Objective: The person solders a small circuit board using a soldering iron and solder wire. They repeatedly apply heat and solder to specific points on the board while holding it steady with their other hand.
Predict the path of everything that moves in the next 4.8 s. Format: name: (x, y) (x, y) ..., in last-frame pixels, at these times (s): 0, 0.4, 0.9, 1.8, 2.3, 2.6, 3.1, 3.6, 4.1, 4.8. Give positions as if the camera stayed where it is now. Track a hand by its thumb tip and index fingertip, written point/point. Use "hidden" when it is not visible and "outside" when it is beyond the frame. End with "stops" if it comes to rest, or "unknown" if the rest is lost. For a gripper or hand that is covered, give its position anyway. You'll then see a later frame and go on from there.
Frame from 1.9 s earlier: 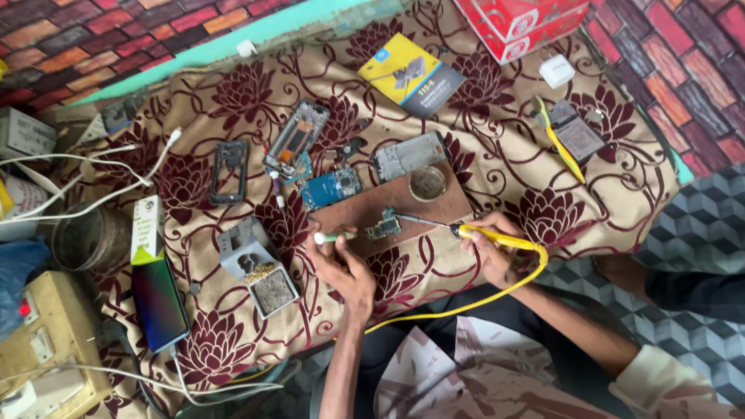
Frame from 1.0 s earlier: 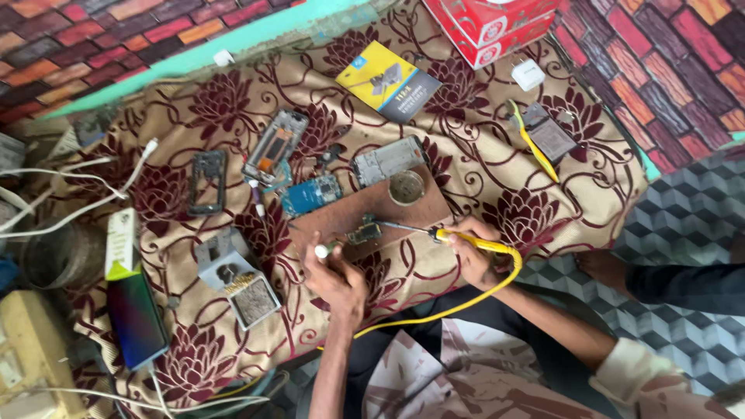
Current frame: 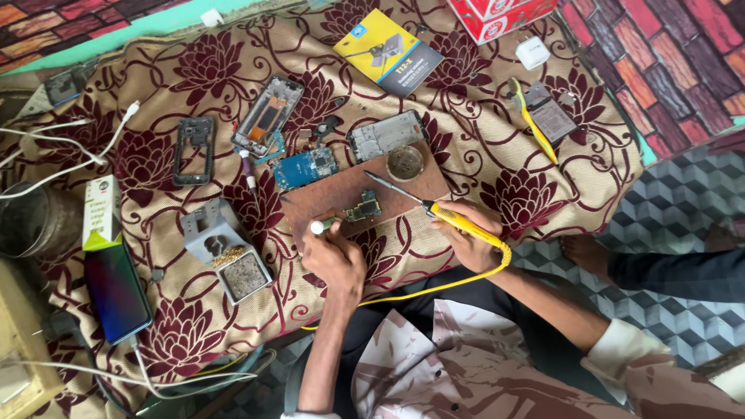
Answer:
yellow soldering iron: (436, 211) (449, 193) (445, 190) (446, 153) (453, 149) (458, 142) (465, 128) (463, 116) (449, 81) (413, 21)
green screwdriver with white cap: (328, 223) (312, 212) (322, 205) (341, 163) (349, 154) (349, 149) (360, 135) (365, 119) (363, 105) (363, 83)
left hand: (328, 225)/(322, 220) (316, 210)/(313, 210) (323, 203)/(318, 201) (339, 164)/(337, 155) (348, 156)/(347, 149) (348, 149)/(350, 151) (361, 136)/(361, 138) (364, 121)/(365, 122) (361, 109)/(362, 106) (362, 90)/(363, 84)
right hand: (439, 221)/(444, 205) (460, 187)/(454, 186) (453, 187)/(449, 186) (454, 149)/(449, 148) (461, 144)/(456, 144) (467, 138)/(461, 136) (477, 124)/(469, 122) (472, 107)/(466, 112) (451, 71)/(456, 77) (403, 28)/(412, 14)

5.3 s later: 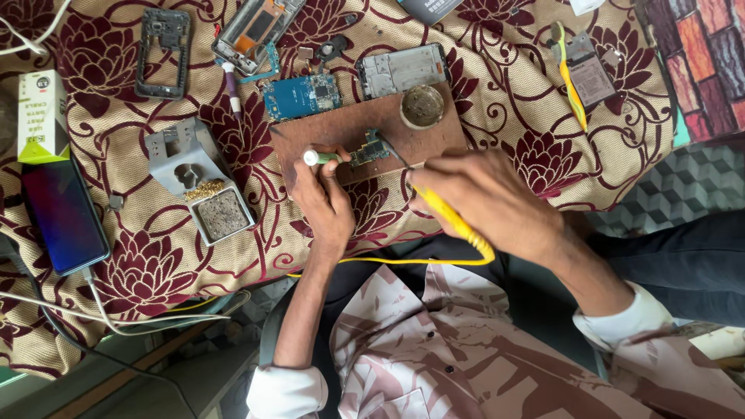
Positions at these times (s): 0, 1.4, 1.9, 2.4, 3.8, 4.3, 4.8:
yellow soldering iron: (421, 189) (416, 149) (394, 138) (392, 133) (399, 114) (392, 93) (403, 97)
green screwdriver with white cap: (326, 157) (282, 127) (278, 111) (284, 98) (267, 58) (264, 53) (263, 50)
small green circuit board: (370, 150) (370, 150) (370, 150) (328, 86) (320, 51) (317, 27) (315, 15)
left hand: (323, 160)/(326, 159) (277, 131)/(283, 124) (276, 119)/(279, 113) (282, 107)/(285, 96) (267, 61)/(269, 59) (261, 49)/(261, 46) (260, 48)/(261, 45)
right hand: (417, 205)/(428, 193) (422, 161)/(420, 138) (399, 152)/(392, 129) (397, 148)/(386, 124) (403, 133)/(397, 102) (400, 116)/(391, 82) (410, 114)/(404, 85)

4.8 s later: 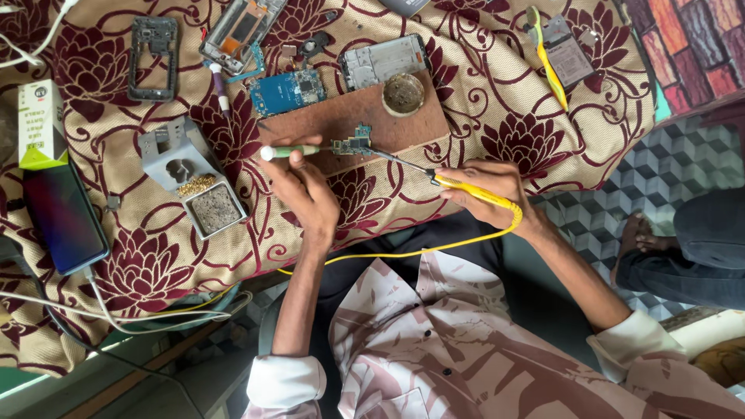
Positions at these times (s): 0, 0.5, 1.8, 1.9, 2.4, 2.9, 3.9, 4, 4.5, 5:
yellow soldering iron: (439, 178) (441, 176) (457, 148) (458, 147) (453, 165) (451, 175) (464, 184) (464, 184) (468, 189) (466, 196)
green screwdriver with white cap: (294, 150) (288, 155) (290, 167) (293, 170) (295, 182) (294, 196) (307, 212) (307, 213) (311, 219) (312, 222)
small green circuit board: (354, 143) (353, 145) (372, 216) stops
left hand: (292, 150)/(292, 144) (286, 155)/(285, 147) (289, 165)/(287, 156) (290, 169)/(288, 159) (294, 183)/(290, 176) (295, 194)/(293, 186) (308, 211)/(306, 204) (309, 211)/(305, 206) (310, 219)/(309, 212) (312, 220)/(309, 217)
right hand: (447, 194)/(441, 168) (450, 188)/(445, 166) (471, 142)/(460, 139) (474, 141)/(461, 141) (467, 159)/(467, 164) (465, 169)/(464, 169) (481, 174)/(473, 184) (481, 176)/(475, 186) (482, 181)/(478, 189) (477, 189)/(481, 193)

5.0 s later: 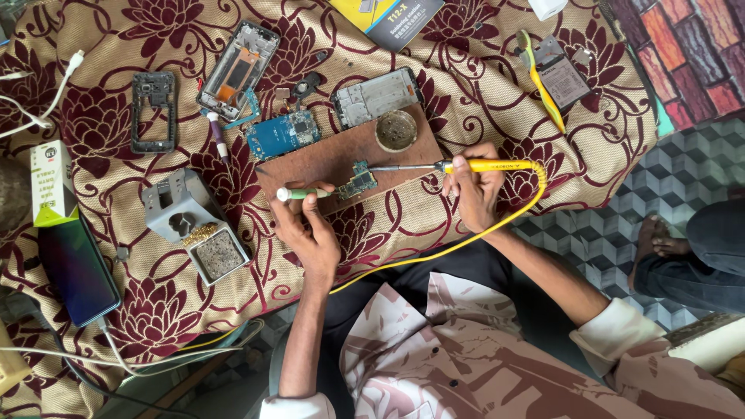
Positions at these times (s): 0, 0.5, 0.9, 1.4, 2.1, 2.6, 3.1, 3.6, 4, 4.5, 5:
yellow soldering iron: (449, 166) (452, 164) (450, 165) (451, 164) (451, 162) (438, 167) (420, 152) (430, 151) (474, 154) (455, 163) (453, 175)
left hand: (304, 191)/(301, 190) (305, 194)/(303, 191) (308, 192)/(307, 190) (309, 189)/(309, 191) (306, 187)/(307, 185) (302, 187)/(304, 186) (307, 181)/(307, 183) (309, 179)/(310, 175) (311, 178)/(310, 175) (304, 185)/(302, 185) (304, 189)/(301, 188)
right hand: (458, 158)/(463, 163) (466, 157)/(461, 159) (463, 156)/(458, 160) (465, 155)/(458, 160) (463, 152)/(460, 156) (442, 160)/(446, 162) (397, 147)/(419, 160) (426, 148)/(438, 148) (490, 151)/(489, 144) (470, 161)/(471, 155) (466, 175)/(470, 166)

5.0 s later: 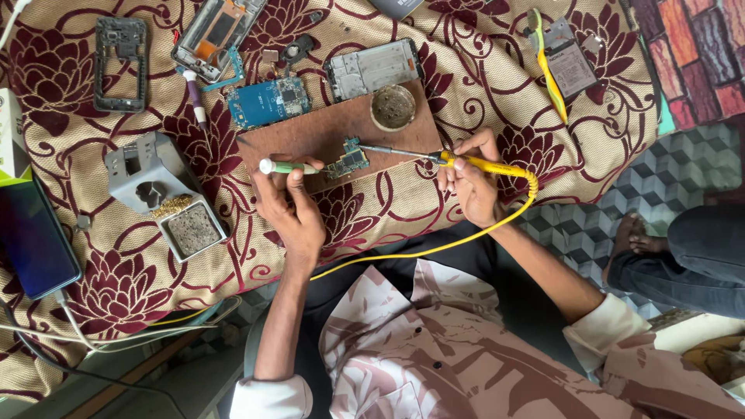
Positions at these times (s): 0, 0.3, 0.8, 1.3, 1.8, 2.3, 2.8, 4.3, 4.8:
yellow soldering iron: (448, 159) (449, 161) (445, 164) (448, 165) (449, 167) (470, 149) (486, 149) (455, 153) (443, 161)
green screwdriver with white cap: (289, 168) (287, 170) (285, 172) (287, 173) (289, 177) (294, 181) (297, 181) (296, 170) (295, 172)
left hand: (291, 164)/(288, 163) (290, 167)/(287, 166) (288, 168)/(285, 166) (291, 170)/(288, 167) (293, 173)/(289, 172) (295, 181)/(295, 180) (300, 180)/(300, 176) (297, 170)/(294, 164) (295, 173)/(292, 168)
right hand: (461, 160)/(466, 152) (461, 164)/(467, 156) (458, 166)/(464, 158) (460, 165)/(465, 157) (464, 168)/(469, 161) (495, 149)/(479, 141) (501, 157)/(501, 144) (474, 144)/(459, 146) (465, 155)/(449, 153)

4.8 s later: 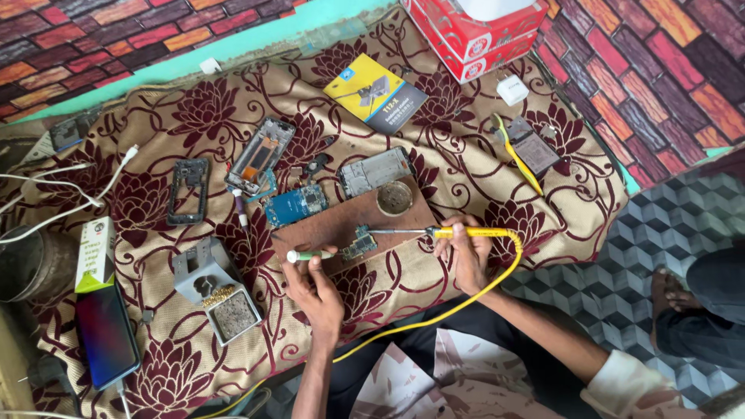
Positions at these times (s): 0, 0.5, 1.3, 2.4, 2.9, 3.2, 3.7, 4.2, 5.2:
yellow soldering iron: (441, 233) (440, 237) (441, 235) (437, 242) (387, 206) (406, 208) (448, 215) (447, 218) (441, 236)
right hand: (459, 225)/(445, 225) (457, 229)/(442, 230) (458, 227)/(443, 227) (443, 233)/(439, 235) (366, 204)/(393, 207) (384, 207)/(403, 211) (447, 213)/(457, 222) (450, 232)/(453, 218) (447, 231)/(443, 227)

